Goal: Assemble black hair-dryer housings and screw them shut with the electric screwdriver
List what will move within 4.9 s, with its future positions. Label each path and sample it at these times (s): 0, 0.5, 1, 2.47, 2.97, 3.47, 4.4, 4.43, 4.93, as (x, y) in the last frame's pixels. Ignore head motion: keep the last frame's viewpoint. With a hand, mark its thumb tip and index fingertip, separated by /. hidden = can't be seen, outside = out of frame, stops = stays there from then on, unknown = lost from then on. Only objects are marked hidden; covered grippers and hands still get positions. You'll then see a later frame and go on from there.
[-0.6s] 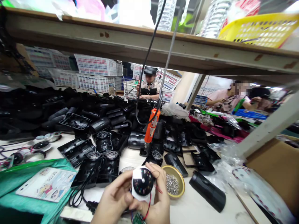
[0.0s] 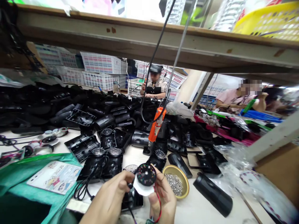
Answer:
round motor module with wired circuit board and power cord: (146, 177) (148, 169) (143, 175) (131, 176) (133, 170) (123, 164) (126, 166) (126, 165) (124, 165)
black housing half with round grille: (132, 193) (132, 187) (132, 163) (130, 170) (134, 173) (122, 162) (126, 166) stops
left hand: (127, 179)/(134, 187) (124, 182)/(124, 188) (126, 168)/(122, 162) (118, 176)/(122, 158) unknown
right hand: (152, 190)/(149, 167) (149, 178)/(155, 167) (143, 187)/(153, 173) (152, 182)/(152, 165) (156, 174)/(147, 166) (138, 198)/(139, 186) (130, 183)/(140, 168) (130, 184)/(139, 170) (148, 178)/(143, 175)

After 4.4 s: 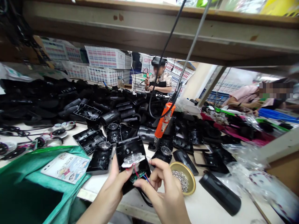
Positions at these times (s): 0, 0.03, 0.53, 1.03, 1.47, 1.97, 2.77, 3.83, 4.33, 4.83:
round motor module with wired circuit board and power cord: (134, 161) (134, 161) (131, 161) (131, 160) (127, 160) (130, 158) (129, 160) (136, 163) hidden hidden
black housing half with round grille: (133, 161) (133, 161) (131, 160) (129, 160) (124, 159) (126, 156) (127, 159) (135, 163) (137, 175) hidden
black curved housing cover half: (183, 144) (183, 144) (183, 144) (183, 144) (183, 144) (183, 144) (183, 144) (185, 155) (154, 165) (182, 170)
left hand: (130, 160)/(122, 145) (130, 159)/(123, 145) (137, 168)/(121, 146) (138, 165)/(121, 147) (132, 164)/(120, 150) (139, 163)/(119, 146) (139, 163)/(126, 148) (126, 160)/(132, 151) (126, 163)/(135, 152) unknown
right hand: (138, 179)/(148, 164) (139, 179)/(147, 166) (155, 174)/(150, 171) (152, 174)/(145, 165) (146, 172)/(138, 163) (146, 172)/(138, 163) (179, 145)/(180, 143) (182, 159)/(183, 148) (147, 172)/(160, 147) (172, 167)/(186, 149)

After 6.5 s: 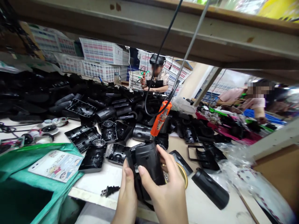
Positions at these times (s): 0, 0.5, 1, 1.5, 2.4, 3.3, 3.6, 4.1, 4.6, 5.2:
black housing half with round grille: (134, 174) (130, 175) (132, 173) (131, 177) (126, 164) (131, 171) (132, 173) (143, 187) (161, 216) (168, 213)
black curved housing cover half: (149, 169) (146, 172) (147, 174) (147, 178) (134, 159) (140, 166) (141, 169) (155, 187) (161, 198) (169, 198)
left hand: (125, 163)/(131, 152) (127, 169)/(127, 154) (130, 170)/(127, 156) (135, 183)/(124, 155) (129, 158)/(137, 157) (139, 164)/(134, 151) (127, 167)/(132, 153) (162, 205)/(132, 155) unknown
right hand: (144, 165)/(155, 146) (142, 170)/(149, 148) (144, 171)/(152, 151) (145, 183)/(152, 152) (149, 174)/(149, 175) (150, 169)/(151, 149) (145, 164)/(145, 144) (182, 167)/(160, 154) (199, 195)/(163, 171) (192, 171)/(172, 177)

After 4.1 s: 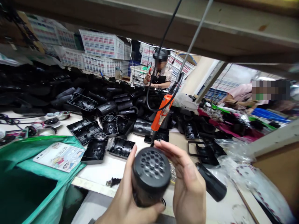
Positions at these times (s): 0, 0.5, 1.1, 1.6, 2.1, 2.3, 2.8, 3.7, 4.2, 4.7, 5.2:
black housing half with round grille: (143, 179) (159, 203) (166, 202) (148, 176) (144, 180) (143, 177) (143, 174) (119, 166) (126, 176) (133, 193) (135, 188)
black curved housing cover half: (154, 179) (160, 187) (167, 189) (158, 176) (152, 181) (151, 177) (150, 175) (125, 159) (129, 169) (134, 185) (136, 181)
right hand: (182, 160)/(160, 147) (198, 185)/(162, 162) (192, 164)/(172, 169) (166, 157)/(162, 142) (164, 166)/(158, 148) (162, 158)/(159, 144) (158, 154)/(157, 137) (145, 173)/(140, 176) (159, 160)/(144, 164) (156, 191)/(150, 173) (158, 179)/(148, 169)

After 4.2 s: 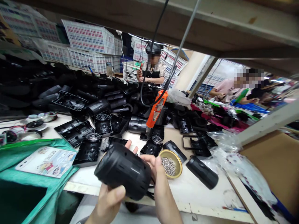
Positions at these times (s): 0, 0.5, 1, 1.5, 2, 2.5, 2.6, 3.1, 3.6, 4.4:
black housing half with round grille: (121, 176) (130, 194) (132, 188) (125, 186) (124, 192) (123, 188) (123, 185) (134, 192) (131, 185) (135, 163)
black curved housing cover half: (125, 169) (131, 185) (133, 180) (126, 178) (126, 186) (125, 181) (124, 176) (133, 185) (131, 177) (137, 155)
left hand: (121, 180)/(120, 149) (104, 178)/(125, 171) (113, 161)/(128, 166) (113, 165)/(124, 158) (113, 163)/(122, 162) (117, 163)/(122, 168) (117, 165)/(120, 161) (129, 202)/(125, 174) (119, 160)/(125, 167) (132, 156)/(125, 138)
right hand: (155, 157)/(140, 162) (153, 188)/(146, 171) (154, 176)/(144, 167) (152, 180)/(149, 170) (150, 180)/(144, 175) (150, 175)/(144, 166) (156, 165)/(146, 159) (163, 157)/(145, 165) (157, 153)/(141, 163) (133, 177)/(148, 144)

